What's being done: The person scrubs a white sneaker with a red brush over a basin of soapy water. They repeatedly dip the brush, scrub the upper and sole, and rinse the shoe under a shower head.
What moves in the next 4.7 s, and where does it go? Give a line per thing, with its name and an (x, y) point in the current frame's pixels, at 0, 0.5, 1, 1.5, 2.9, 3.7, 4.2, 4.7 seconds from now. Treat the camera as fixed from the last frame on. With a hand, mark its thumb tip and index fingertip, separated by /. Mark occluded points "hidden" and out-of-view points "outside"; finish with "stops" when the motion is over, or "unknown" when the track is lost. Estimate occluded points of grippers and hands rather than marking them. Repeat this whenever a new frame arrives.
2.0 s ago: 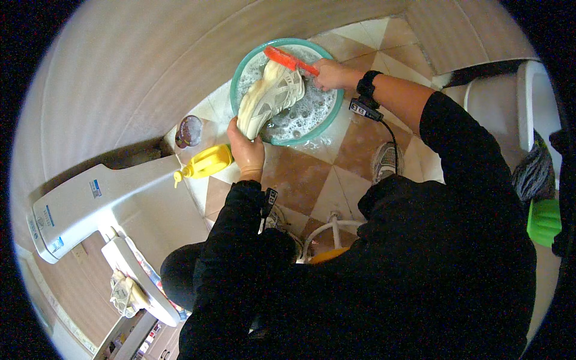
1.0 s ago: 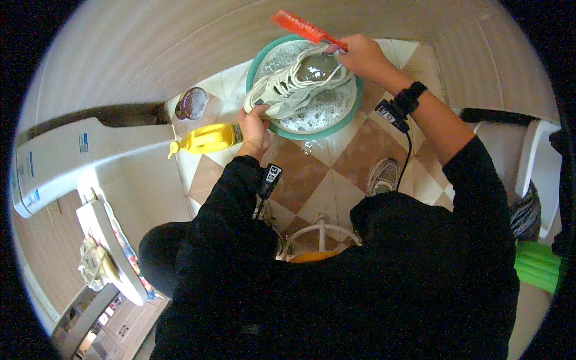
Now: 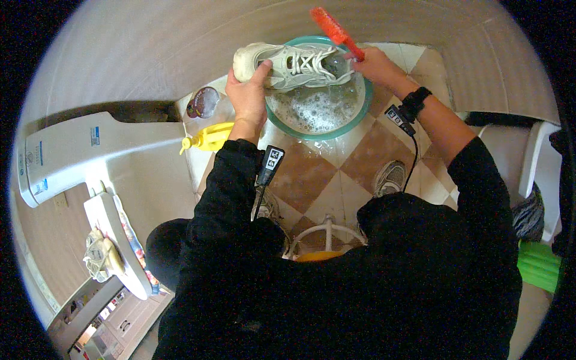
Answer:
white sneaker: (290, 67) (296, 57) (297, 36) (322, 35) (344, 3) (342, 11) (348, 8) (350, 6)
red scrub brush: (337, 33) (340, 28) outside outside (436, 10) (428, 8) (438, 4) outside
left hand: (268, 62)/(256, 58) (284, 62)/(278, 27) (274, 55)/(297, 17) (294, 47)/outside (324, 12)/(343, 4) (338, 13)/(354, 4) (345, 8)/outside (338, 6)/(356, 2)
right hand: (351, 64)/(345, 57) (349, 61)/(344, 57) (331, 46)/(319, 1) (350, 29)/outside (395, 7)/(391, 5) (381, 12)/(382, 10) outside/(392, 3) outside

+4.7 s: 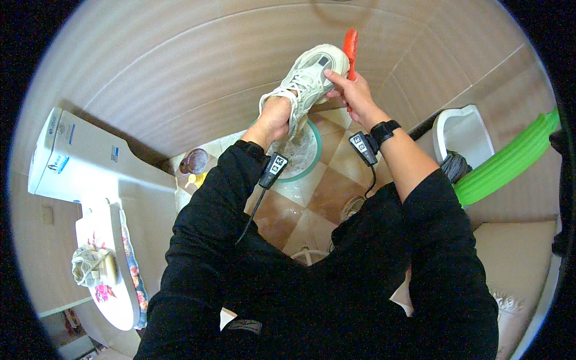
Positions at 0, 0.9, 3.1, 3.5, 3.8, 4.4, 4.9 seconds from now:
white sneaker: (307, 84) (311, 77) (295, 106) (296, 106) (301, 102) (299, 97) (307, 100)
red scrub brush: (350, 56) (360, 48) hidden hidden (329, 85) (301, 100) (316, 94)
left hand: (302, 84)/(310, 81) (281, 86)/(301, 82) (288, 100)/(298, 98) (286, 97)/(299, 97) (287, 90)/(306, 89) (275, 89)/(298, 90) (287, 86)/(307, 85)
right hand: (326, 72)/(327, 71) (331, 69)/(337, 62) unknown

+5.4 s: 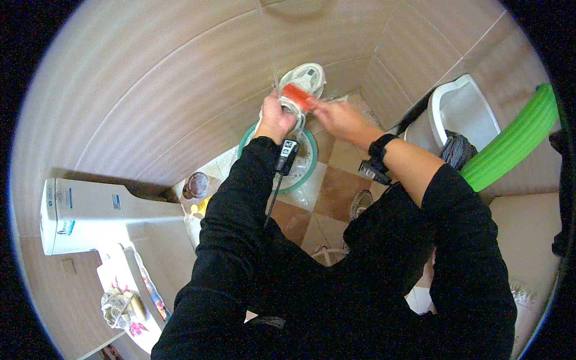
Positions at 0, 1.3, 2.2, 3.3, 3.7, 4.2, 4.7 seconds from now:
white sneaker: (299, 90) (280, 102) (266, 107) (256, 120) (269, 115) (273, 100) (275, 103)
red scrub brush: (301, 98) (293, 92) (292, 92) (270, 106) (270, 109) (273, 105) (279, 97)
left hand: (276, 89)/(292, 83) (259, 95)/(278, 87) (269, 108)/(276, 103) (281, 121)/(283, 118) (248, 108)/(265, 101) (240, 103)/(264, 95) (241, 102)/(268, 96)
right hand: (316, 116)/(309, 107) (301, 112)/(295, 99) (304, 104)/(298, 93) (295, 113)/(290, 106) (287, 121)/(279, 109) (290, 125)/(280, 113) (290, 120)/(282, 109)

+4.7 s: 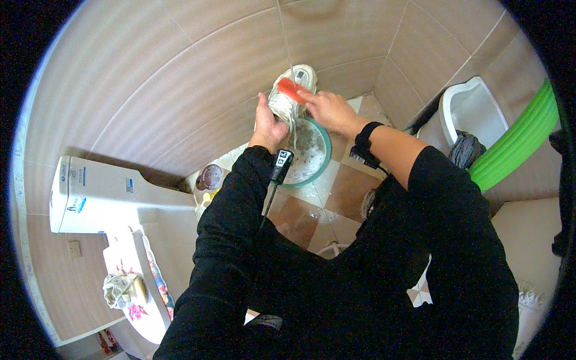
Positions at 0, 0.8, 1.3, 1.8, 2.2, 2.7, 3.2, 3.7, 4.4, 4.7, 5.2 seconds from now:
white sneaker: (290, 97) (298, 94) (316, 91) (307, 90) (314, 90) (302, 94) (287, 99) (289, 107) (282, 107) (279, 114) (279, 111)
red scrub brush: (293, 91) (290, 106) (315, 79) (313, 77) (311, 80) (299, 89) (285, 97) (292, 90) (302, 89) (294, 100) (307, 89)
left hand: (257, 95)/(283, 91) (266, 96)/(288, 92) (297, 86)/(309, 84) (285, 87)/(297, 84) (293, 77)/(303, 84) (278, 88)/(291, 87) (264, 102)/(278, 97) (268, 109)/(280, 104) (295, 104)/(299, 102) (308, 114)/(307, 112) (306, 115)/(301, 102)
right hand: (304, 113)/(297, 102) (309, 112)/(300, 102) (324, 90)/(319, 77) (323, 89)/(318, 76) (320, 90)/(314, 78) (313, 102)/(304, 91) (309, 103)/(299, 94) (310, 105)/(300, 96) (319, 98)/(315, 91) (317, 103)/(310, 99) (316, 104)/(310, 100)

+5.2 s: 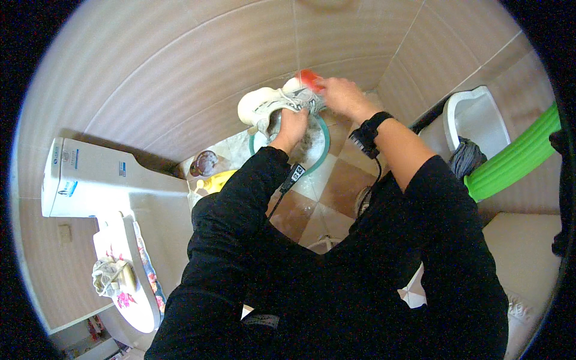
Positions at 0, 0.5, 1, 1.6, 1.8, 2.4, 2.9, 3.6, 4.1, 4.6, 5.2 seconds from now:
white sneaker: (281, 101) (275, 97) (278, 101) (283, 97) (293, 101) (289, 96) (295, 87) (296, 106) (297, 111) (292, 114) (292, 114)
red scrub brush: (312, 81) (321, 79) (316, 78) (315, 87) (322, 94) (316, 81) (317, 66) (287, 77) (296, 65) (285, 80) (285, 84)
left hand: (308, 107)/(304, 93) (290, 103)/(287, 99) (266, 105)/(269, 103) (269, 109)/(281, 98) (281, 113)/(294, 103) (291, 106)/(300, 96) (283, 94)/(254, 68) (288, 85)/(275, 81) (287, 87)/(271, 83) (285, 92)/(270, 86) (283, 92)/(268, 85)
right hand: (320, 96)/(314, 92) (323, 94)/(319, 85) (321, 92)/(314, 80) (304, 93)/(308, 91) (301, 100)/(305, 103) (295, 94)/(301, 82) (303, 82)/(313, 64) (303, 88)/(295, 74) stops

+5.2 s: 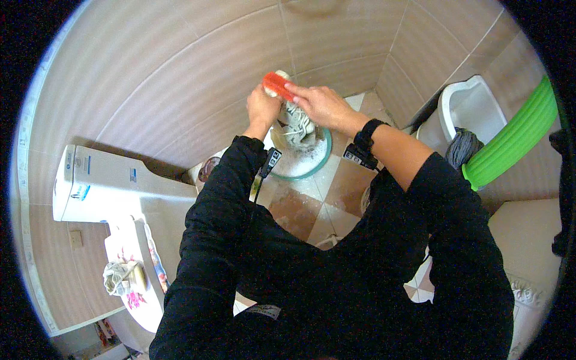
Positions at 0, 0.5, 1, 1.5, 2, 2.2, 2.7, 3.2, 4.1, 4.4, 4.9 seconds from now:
white sneaker: (292, 117) (290, 111) (280, 87) (285, 103) (288, 98) (286, 101) (291, 102) (289, 97) (280, 107) (281, 109) (283, 112)
red scrub brush: (282, 88) (300, 84) (316, 92) (307, 70) (294, 85) (286, 86) (286, 82) (296, 83) (312, 86) (316, 86) (322, 95)
left hand: (282, 96)/(268, 91) (280, 94)/(264, 90) (281, 86)/(259, 79) (273, 93)/(274, 95) (287, 109)/(273, 87) (284, 108)/(272, 86) (282, 106)/(275, 89) (280, 104)/(273, 88) (271, 101)/(272, 99) (244, 93)/(268, 100) (270, 104)/(287, 101)
right hand: (298, 92)/(292, 79) (305, 93)/(301, 84) (293, 97)/(301, 100) (302, 92)/(302, 83) (305, 94)/(300, 85) (304, 90)/(297, 85) (305, 87)/(300, 81) (310, 88)/(305, 83) (293, 97)/(295, 103) (299, 90)/(301, 96) (302, 94)/(303, 95)

